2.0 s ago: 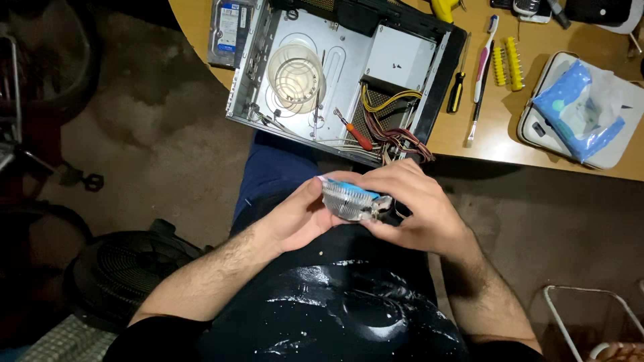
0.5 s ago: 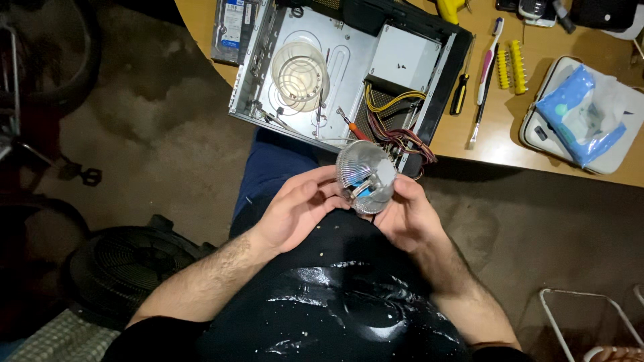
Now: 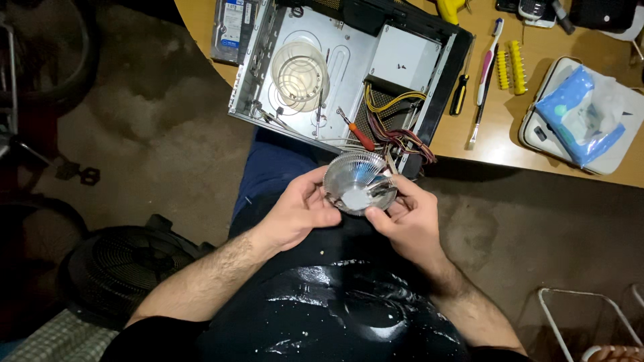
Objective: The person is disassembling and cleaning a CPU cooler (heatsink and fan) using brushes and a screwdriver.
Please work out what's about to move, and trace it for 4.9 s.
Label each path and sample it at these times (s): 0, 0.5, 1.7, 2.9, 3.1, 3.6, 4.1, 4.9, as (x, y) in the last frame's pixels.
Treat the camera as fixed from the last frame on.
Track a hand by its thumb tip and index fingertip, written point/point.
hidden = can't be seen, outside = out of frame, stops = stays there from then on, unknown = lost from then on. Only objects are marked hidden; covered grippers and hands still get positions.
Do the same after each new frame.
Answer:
round finned aluminium CPU heatsink: (359, 184) (355, 186) (342, 214) (340, 197) (339, 208) (340, 216) (341, 206) (341, 212)
left hand: (345, 216)/(351, 171) (360, 223)/(345, 165) (329, 249)/(339, 189) (326, 231)/(341, 172) (318, 245)/(340, 182) (318, 252)/(344, 188) (338, 239)/(346, 182) (340, 244)/(348, 186)
right hand: (363, 209)/(375, 179) (355, 213)/(369, 183) (424, 165)/(423, 163) (384, 110)/(387, 112) (377, 194)/(375, 196) (364, 227)/(358, 227) (364, 211)/(377, 219) (364, 221)/(371, 225)

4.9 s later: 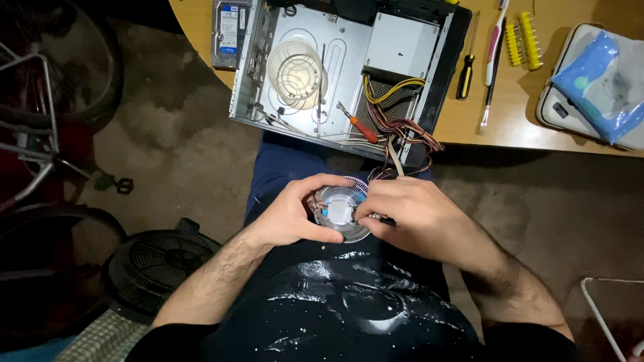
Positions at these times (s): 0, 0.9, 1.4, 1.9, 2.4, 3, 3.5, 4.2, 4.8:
orange-red handled screwdriver: (359, 125) (359, 125) (359, 125) (355, 120) (396, 144) (400, 224) stops
right hand: (363, 217)/(370, 221) (377, 220)/(370, 223) (465, 139)/(464, 135) (361, 124)/(361, 117) (404, 145)/(391, 133) (395, 231)/(393, 218) (395, 225)/(392, 219) (393, 221)/(388, 220) (385, 235)/(392, 220)

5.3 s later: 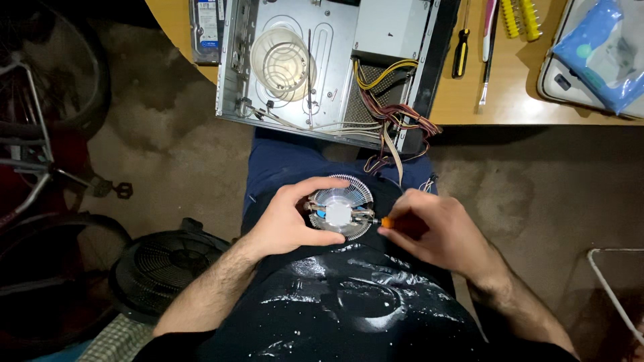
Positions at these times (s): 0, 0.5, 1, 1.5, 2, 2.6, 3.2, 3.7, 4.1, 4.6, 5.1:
round finned aluminium CPU heatsink: (340, 208) (339, 210) (340, 210) (341, 211) (341, 212) (341, 211) (353, 201) (355, 189) (354, 190) (344, 193) (347, 209)
orange-red handled screwdriver: (392, 222) (390, 221) (391, 222) (392, 223) (393, 228) (392, 222) (408, 167) (422, 185) (415, 200) (410, 204) (415, 217)
left hand: (343, 241)/(346, 182) (341, 243)/(345, 183) (343, 241)/(346, 183) (343, 244)/(348, 186) (343, 244)/(347, 186) (343, 242)/(347, 184) (354, 238)/(363, 146) (337, 193)/(337, 171) (332, 171)/(342, 159) (349, 235)/(329, 155) (340, 253)/(349, 169)
right hand: (383, 233)/(390, 222) (381, 225)/(382, 223) (382, 226)/(386, 221) (381, 232)/(391, 226) (375, 240)/(385, 226) (379, 233)/(385, 225) (374, 180)/(404, 177) (378, 207)/(415, 191) (368, 219)/(411, 207) (359, 232)/(399, 216) (357, 246)/(405, 221)

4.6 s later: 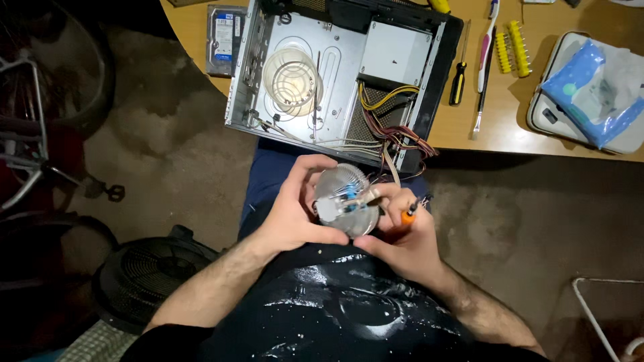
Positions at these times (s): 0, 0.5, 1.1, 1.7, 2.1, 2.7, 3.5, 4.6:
round finned aluminium CPU heatsink: (346, 202) (348, 218) (337, 200) (348, 160) (345, 160) (349, 217) (338, 229) (333, 230)
orange-red handled screwdriver: (410, 214) (416, 225) (415, 140) hidden hidden (453, 224) (418, 264) (376, 228)
small black screw: (393, 58) (393, 58) (393, 58) (390, 61) (394, 101) (407, 231) hidden hidden
left hand: (349, 243)/(334, 166) (339, 259)/(352, 180) (342, 242)/(339, 163) (356, 190)/(351, 128) (346, 199)/(340, 120) (345, 264)/(349, 174) (332, 271)/(344, 187) (337, 269)/(344, 190)
right hand: (358, 241)/(397, 227) (356, 253)/(403, 231) (403, 130)/(384, 137) (402, 70)/(400, 72) (387, 80)/(386, 75) (402, 226)/(402, 225) (377, 240)/(367, 258) (351, 235)/(350, 238)

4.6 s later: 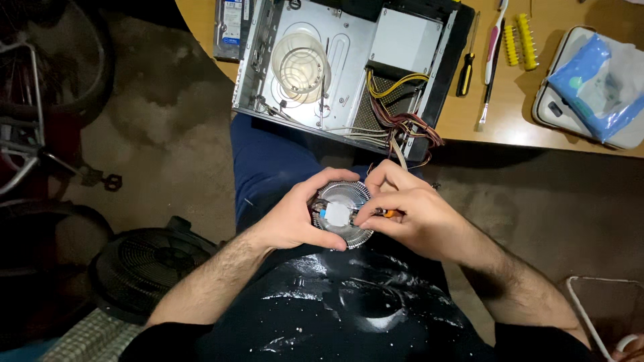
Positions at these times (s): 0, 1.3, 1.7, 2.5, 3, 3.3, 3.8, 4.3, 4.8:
orange-red handled screwdriver: (388, 212) (411, 296) hidden hidden hidden hidden hidden (390, 236) (386, 236)
right hand: (362, 219)/(362, 222) (396, 306)/(395, 307) (365, 223)/(375, 226) (364, 220)/(371, 224) (364, 221)/(376, 222) (367, 215)/(376, 226) (373, 231)/(364, 233) (391, 248)/(397, 239) (384, 242)/(386, 232)

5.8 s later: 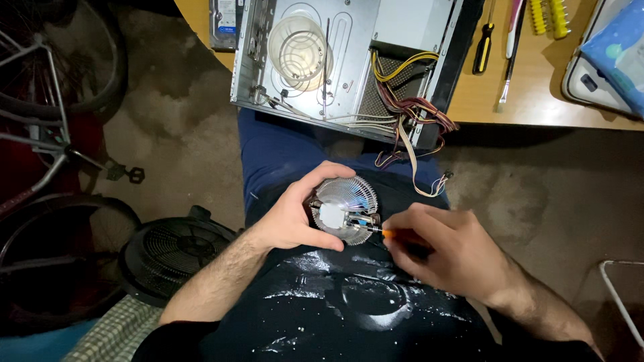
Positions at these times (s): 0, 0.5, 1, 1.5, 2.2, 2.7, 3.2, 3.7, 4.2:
round finned aluminium CPU heatsink: (345, 210) (345, 210) (345, 209) (345, 209) (356, 208) stops
orange-red handled screwdriver: (393, 234) (389, 232) (388, 232) (392, 230) (401, 231) (408, 238) (406, 241) (405, 233) (403, 235)
left hand: (342, 248)/(353, 176) (342, 247)/(353, 175) (344, 247)/(353, 175) (347, 245)/(355, 174) (357, 245)/(367, 172) (361, 247)/(373, 176) (356, 248)/(372, 177) (357, 247)/(373, 181) (361, 246)/(373, 188)
right hand: (389, 242)/(389, 230) (390, 235)/(388, 228) (388, 239)/(386, 222) (389, 236)/(393, 224) (400, 234)/(401, 231) (396, 250)/(409, 229) (397, 248)/(408, 237) (400, 242)/(408, 229) (396, 245)/(406, 236)

